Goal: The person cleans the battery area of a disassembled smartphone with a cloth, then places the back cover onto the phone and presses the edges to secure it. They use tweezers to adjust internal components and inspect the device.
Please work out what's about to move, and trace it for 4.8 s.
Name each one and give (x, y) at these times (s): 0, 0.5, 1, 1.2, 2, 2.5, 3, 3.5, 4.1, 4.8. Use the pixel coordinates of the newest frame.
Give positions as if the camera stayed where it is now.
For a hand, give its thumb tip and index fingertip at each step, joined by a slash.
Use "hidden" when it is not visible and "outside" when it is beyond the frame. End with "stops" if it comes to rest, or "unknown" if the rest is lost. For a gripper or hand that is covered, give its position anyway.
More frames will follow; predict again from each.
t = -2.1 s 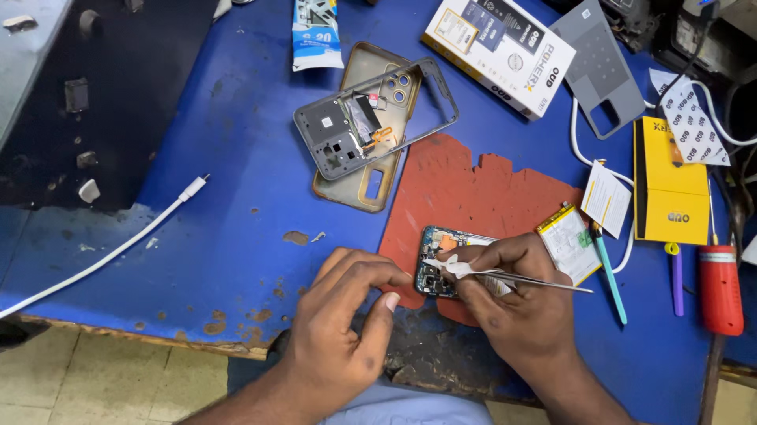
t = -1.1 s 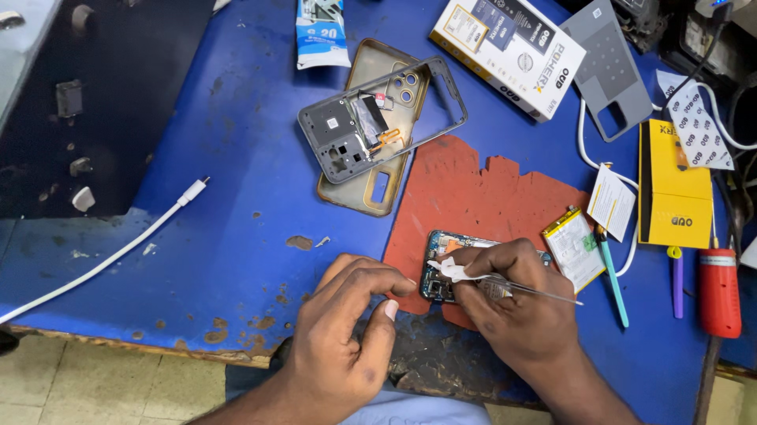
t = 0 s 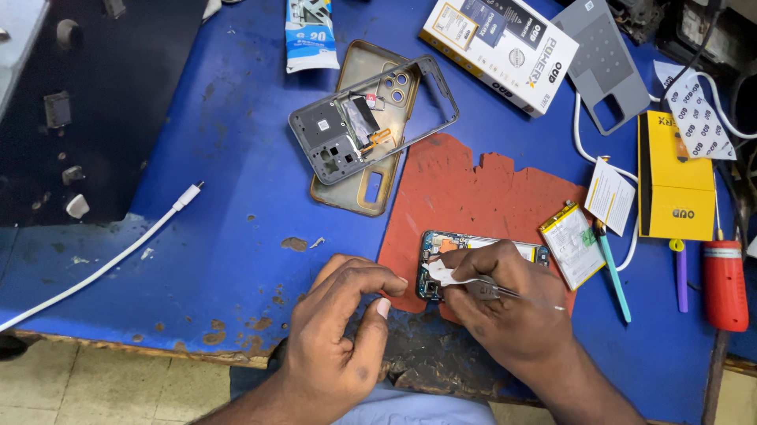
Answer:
metal tweezers: (503, 290) (501, 293) (508, 289) (663, 265) (601, 232) stops
small white cleaning cloth: (442, 273) (439, 273) (437, 273) (579, 261) (597, 279) (605, 288) stops
left hand: (376, 301)/(391, 283) (376, 302)/(391, 284) (379, 305)/(391, 287) (376, 304)/(388, 286) (430, 320)/(437, 232) (425, 317)/(432, 232) (421, 318)/(426, 234) (414, 313)/(426, 236) (417, 315)/(421, 276) (419, 324)/(430, 275)
right hand: (449, 281)/(467, 268) (445, 284)/(465, 271) (448, 283)/(468, 272) (558, 263)/(599, 248) (558, 284)/(562, 265) (457, 294)/(451, 256) (447, 310)/(435, 279) (442, 316)/(429, 277) (443, 320)/(430, 280) (492, 322)/(502, 258)

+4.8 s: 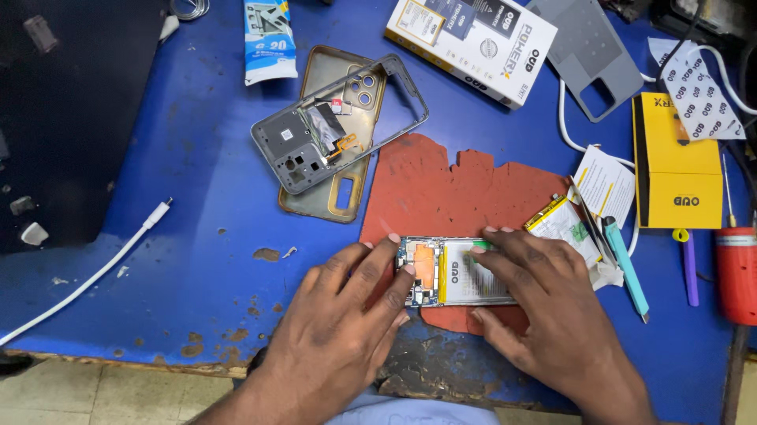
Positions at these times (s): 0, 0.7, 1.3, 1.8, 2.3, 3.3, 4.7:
opened smartphone: (466, 272) (451, 275) (447, 275) (452, 275) (446, 276) (444, 272) (468, 270)
grey phone back frame: (339, 124) (339, 124) (339, 124) (339, 124) (339, 124) (336, 126) (453, 270)
left hand: (398, 321)/(406, 272) (381, 315)/(398, 265) (398, 318)/(405, 263) (415, 314)/(420, 249) (416, 311)/(421, 247) (317, 235)/(292, 146) (404, 321)/(453, 235)
right hand: (479, 316)/(483, 250) (483, 327)/(496, 278) (475, 332)/(475, 295) (537, 313)/(547, 277) (512, 334)/(513, 303) (509, 316)/(516, 294) (458, 324)/(447, 298)

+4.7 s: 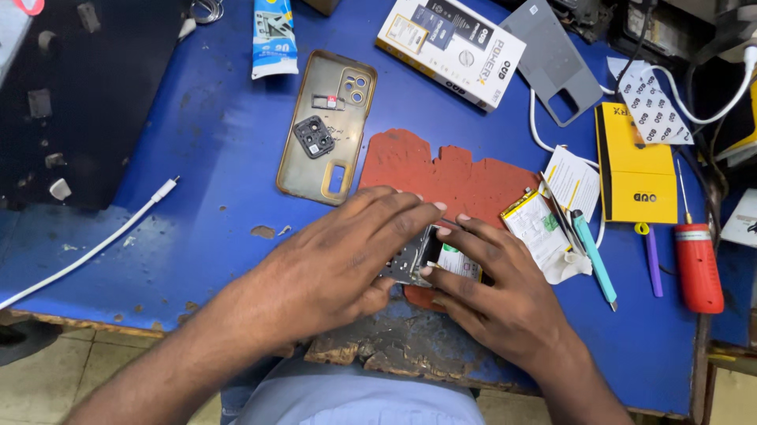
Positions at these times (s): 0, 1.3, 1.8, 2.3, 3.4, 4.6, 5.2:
opened smartphone: (450, 256) (436, 253) (431, 254) (429, 253) stops
left hand: (390, 293)/(433, 209) (377, 320)/(396, 281) (378, 329)/(398, 287) (380, 330)/(400, 283) (381, 328)/(391, 287) (378, 336)/(390, 289) (376, 336)/(392, 293)

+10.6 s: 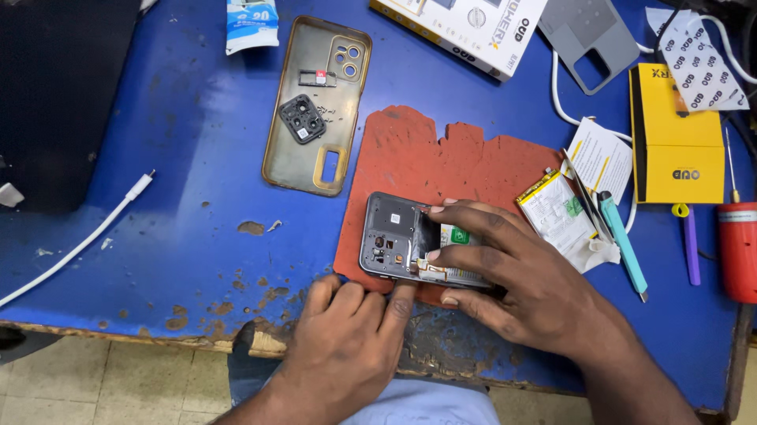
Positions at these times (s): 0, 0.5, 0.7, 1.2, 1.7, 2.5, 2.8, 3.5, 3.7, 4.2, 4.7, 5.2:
opened smartphone: (438, 246) (438, 248) (439, 249) (439, 247) (430, 247) (442, 251) (439, 250) (442, 251) (441, 250) (472, 217) (463, 214) (455, 210)
grey phone back frame: (434, 243) (435, 245) (436, 248) (437, 246) (428, 246) (439, 251) (437, 250) (439, 251) (438, 249) (474, 206) (464, 204) (453, 201)
left hand: (394, 326)/(403, 276) (365, 330)/(384, 289) (349, 293)/(364, 252) (373, 284)/(388, 220) (376, 283)/(388, 216) (376, 282)/(389, 218) (377, 283)/(390, 219) (396, 295)/(408, 222) (398, 292)/(404, 225) (431, 217)/(433, 182) (428, 209)/(435, 188) (431, 214)/(435, 191)
right hand: (448, 305)/(437, 259) (470, 300)/(409, 291) (468, 301)/(409, 292) (460, 297)/(413, 289) (466, 304)/(414, 287) (484, 297)/(523, 210) (509, 297)/(542, 228) (491, 311)/(501, 252) (475, 304)/(485, 256) (511, 231)/(527, 209) (497, 228)/(508, 206) (486, 219)/(488, 201)

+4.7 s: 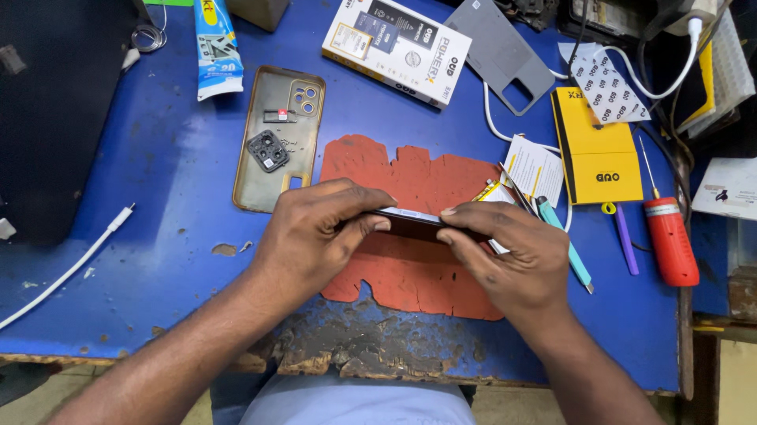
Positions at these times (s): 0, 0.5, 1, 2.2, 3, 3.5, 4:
opened smartphone: (414, 223) (406, 220) (401, 220) (401, 221) (399, 220) (415, 205) (449, 242)
grey phone back frame: (414, 215) (403, 212) (399, 211) (399, 211) (396, 209) (409, 195) (449, 238)
left hand: (383, 221)/(387, 202) (385, 225)/(388, 205) (387, 224)/(389, 204) (385, 221)/(389, 200) (367, 216)/(370, 201) (387, 205)/(386, 179) (428, 253)/(441, 225)
right hand: (446, 234)/(452, 213) (434, 226)/(431, 209) (435, 226)/(424, 208) (430, 228)/(426, 212) (424, 230)/(430, 203) (457, 213)/(463, 191) (458, 256)/(479, 226)

